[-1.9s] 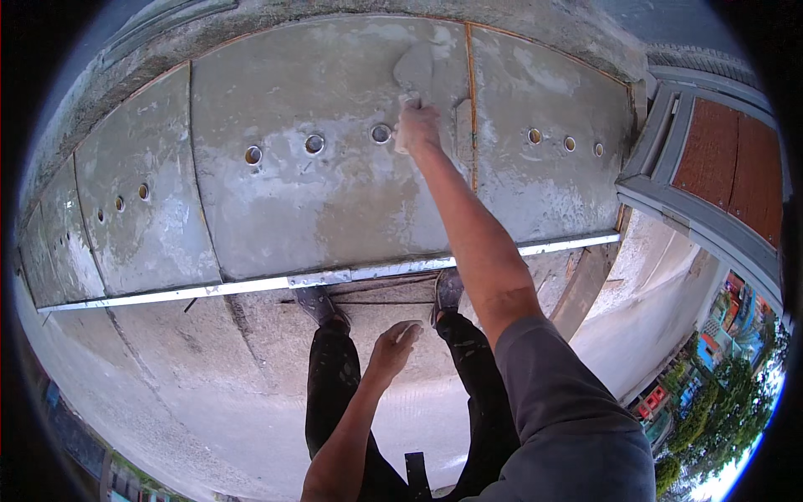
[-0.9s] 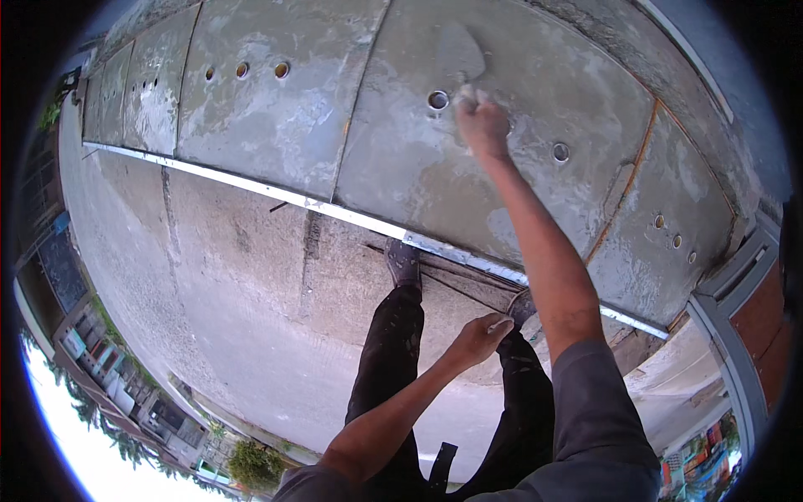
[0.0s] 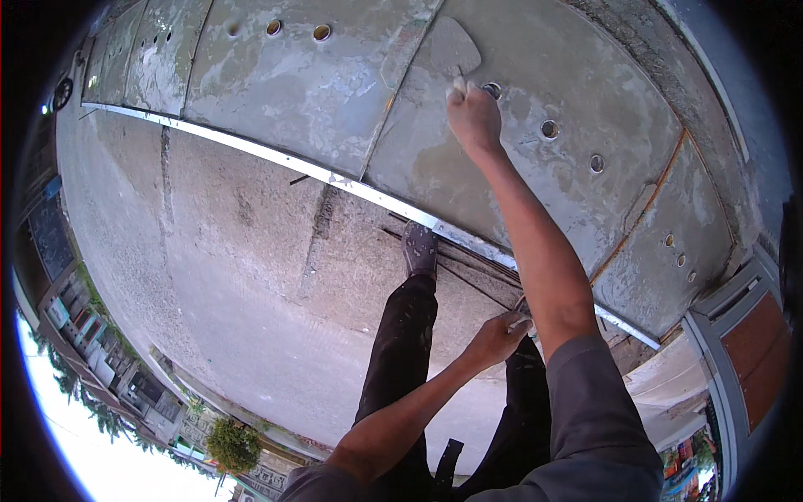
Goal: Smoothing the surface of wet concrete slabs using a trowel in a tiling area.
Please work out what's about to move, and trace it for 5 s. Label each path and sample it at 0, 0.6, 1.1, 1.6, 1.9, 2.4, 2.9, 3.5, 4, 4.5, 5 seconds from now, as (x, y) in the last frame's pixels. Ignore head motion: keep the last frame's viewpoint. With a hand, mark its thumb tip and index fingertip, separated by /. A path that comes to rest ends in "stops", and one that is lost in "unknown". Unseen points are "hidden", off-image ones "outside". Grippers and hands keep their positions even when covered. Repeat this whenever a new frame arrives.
pointed metal trowel: (454, 56) (444, 96) (420, 133) (515, 128) (523, 86) (522, 74) (499, 63) (520, 115) (476, 123) stops
left hand: (527, 323)/(524, 318) (523, 335)/(526, 327) (518, 345)/(521, 331) (521, 345)/(518, 338) stops
right hand: (452, 91)/(460, 94) (445, 138)/(452, 135) (428, 177)/(435, 170) (510, 173)/(516, 168) (522, 121)/(528, 117) (529, 107)/(534, 100) (516, 94)/(524, 82) (534, 152)/(536, 144) (503, 159)/(500, 148) stops

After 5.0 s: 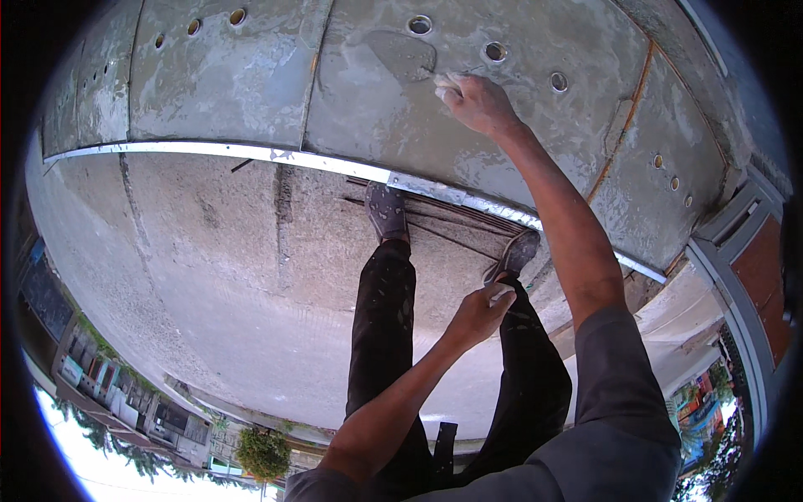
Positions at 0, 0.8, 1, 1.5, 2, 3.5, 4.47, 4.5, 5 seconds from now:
pointed metal trowel: (412, 60) (466, 96) (452, 120) (525, 61) (529, 43) (529, 28) (579, 67) (581, 69) (528, 118)
right hand: (444, 92)/(448, 85) (480, 142)/(479, 133) (479, 165)/(479, 156) (538, 107)/(538, 96) (543, 86)/(545, 73) (560, 60)/(556, 48) (590, 104)/(591, 95) (592, 109)/(594, 100) (537, 163)/(538, 152)

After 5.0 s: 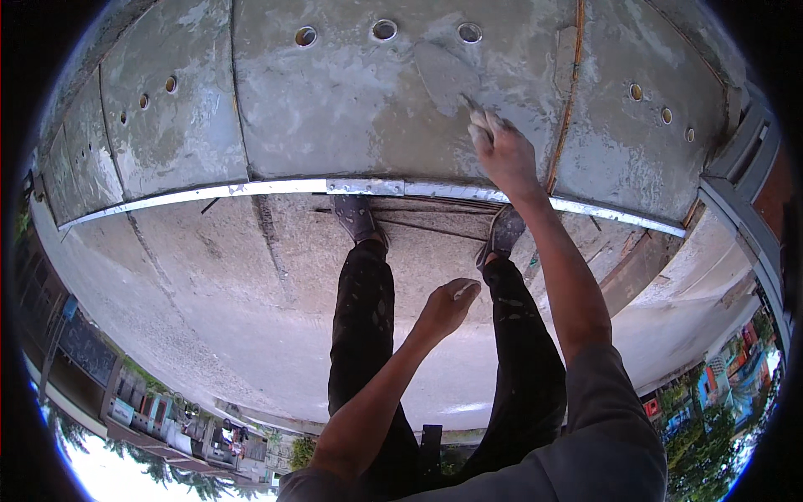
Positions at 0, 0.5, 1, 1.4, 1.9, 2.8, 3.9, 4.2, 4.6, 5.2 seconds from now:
pointed metal trowel: (452, 83) (393, 92) (383, 87) (386, 118) (399, 114) (401, 102) (620, 117) (633, 99) (630, 99) (640, 128)
right hand: (475, 129)/(478, 117) (419, 136)/(422, 127) (407, 129)/(410, 122) (421, 161)/(423, 145) (427, 153)/(428, 144) (417, 149)/(422, 141) (605, 151)/(606, 150) (627, 120)/(624, 126) (621, 120)/(616, 123) (634, 154)/(631, 153)

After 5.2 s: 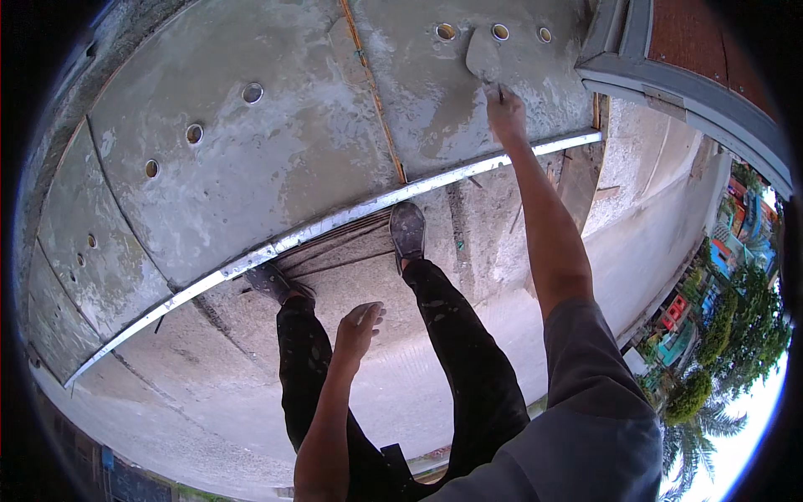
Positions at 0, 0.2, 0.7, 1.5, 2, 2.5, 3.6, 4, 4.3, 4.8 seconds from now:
pointed metal trowel: (484, 61) (485, 56) (459, 77) (482, 58) (496, 69) (528, 48) (496, 88) (482, 79) (479, 81) (512, 127)
left hand: (376, 306)/(378, 305) (380, 305)/(382, 304) (382, 304)/(385, 304) (383, 302)/(386, 305) (388, 301)/(389, 303) (387, 297)/(390, 299) (386, 297)/(390, 300) (387, 297)/(389, 300) (388, 298)/(389, 300) (471, 113)/(461, 108)
right hand: (491, 89)/(491, 91) (489, 84)/(489, 87) (473, 112)/(472, 109) (491, 86)/(490, 85) (509, 101)/(507, 93) (534, 72)/(534, 71) (507, 121)/(504, 119) (497, 110)/(491, 108) (491, 114)/(489, 113) (517, 168)/(514, 164)

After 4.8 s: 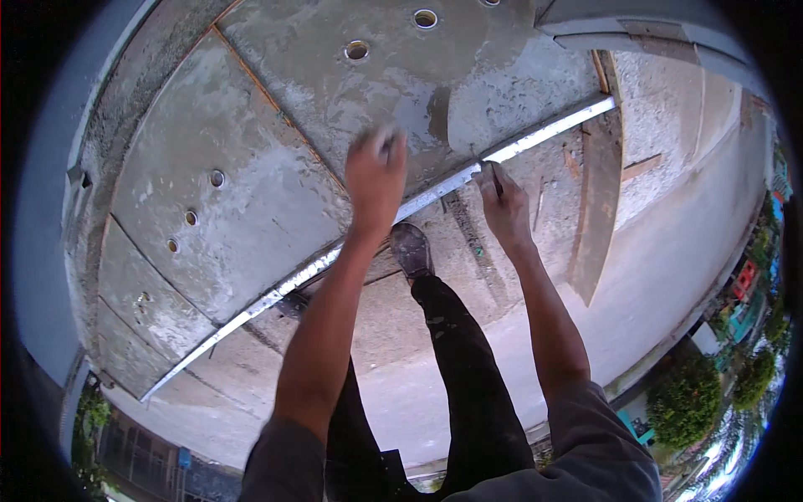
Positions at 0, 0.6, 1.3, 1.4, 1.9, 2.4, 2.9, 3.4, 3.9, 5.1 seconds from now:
pointed metal trowel: (472, 129) (476, 214) (474, 217) (475, 217) (448, 107) (421, 75) (390, 110) (365, 100) (370, 103) (398, 100)
left hand: (400, 138)/(393, 134) (414, 42)/(404, 36) (413, 45)/(403, 34) (410, 45)/(401, 35) (411, 78)/(400, 60) (394, 336)/(391, 322) (384, 352)/(379, 343) (385, 347)/(379, 338) (386, 345)/(381, 336) (357, 260)/(348, 241)
right hand: (486, 179)/(485, 173) (486, 255)/(488, 243) (483, 259)/(485, 249) (484, 259)/(486, 248) (463, 154)/(470, 142) (438, 107)/(443, 109) (423, 143)/(424, 135) (389, 134)/(393, 128) (392, 136)/(397, 128) (412, 142)/(417, 134)

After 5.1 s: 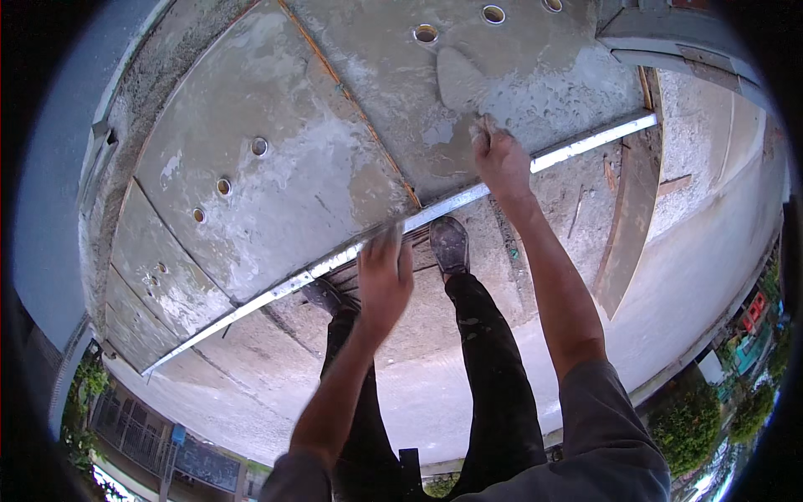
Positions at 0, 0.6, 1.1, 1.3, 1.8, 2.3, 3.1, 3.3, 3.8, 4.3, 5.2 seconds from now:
pointed metal trowel: (464, 87) (476, 75) (479, 66) (519, 83) (535, 67) (549, 65) (586, 101) (595, 100) (517, 133) (414, 215) (374, 261)
left hand: (408, 244)/(401, 223) (449, 68)/(432, 30) (452, 71)/(431, 30) (457, 71)/(434, 29) (514, 48)/(496, 7) unknown
right hand: (476, 130)/(480, 123) (478, 107)/(481, 104) (484, 102)/(488, 95) (524, 121)/(527, 114) (536, 107)/(540, 103) (549, 100)/(552, 97) (581, 133)/(583, 127) (589, 131)/(588, 128) (534, 182)/(535, 172) (449, 262)/(451, 236) (403, 304)/(408, 283)

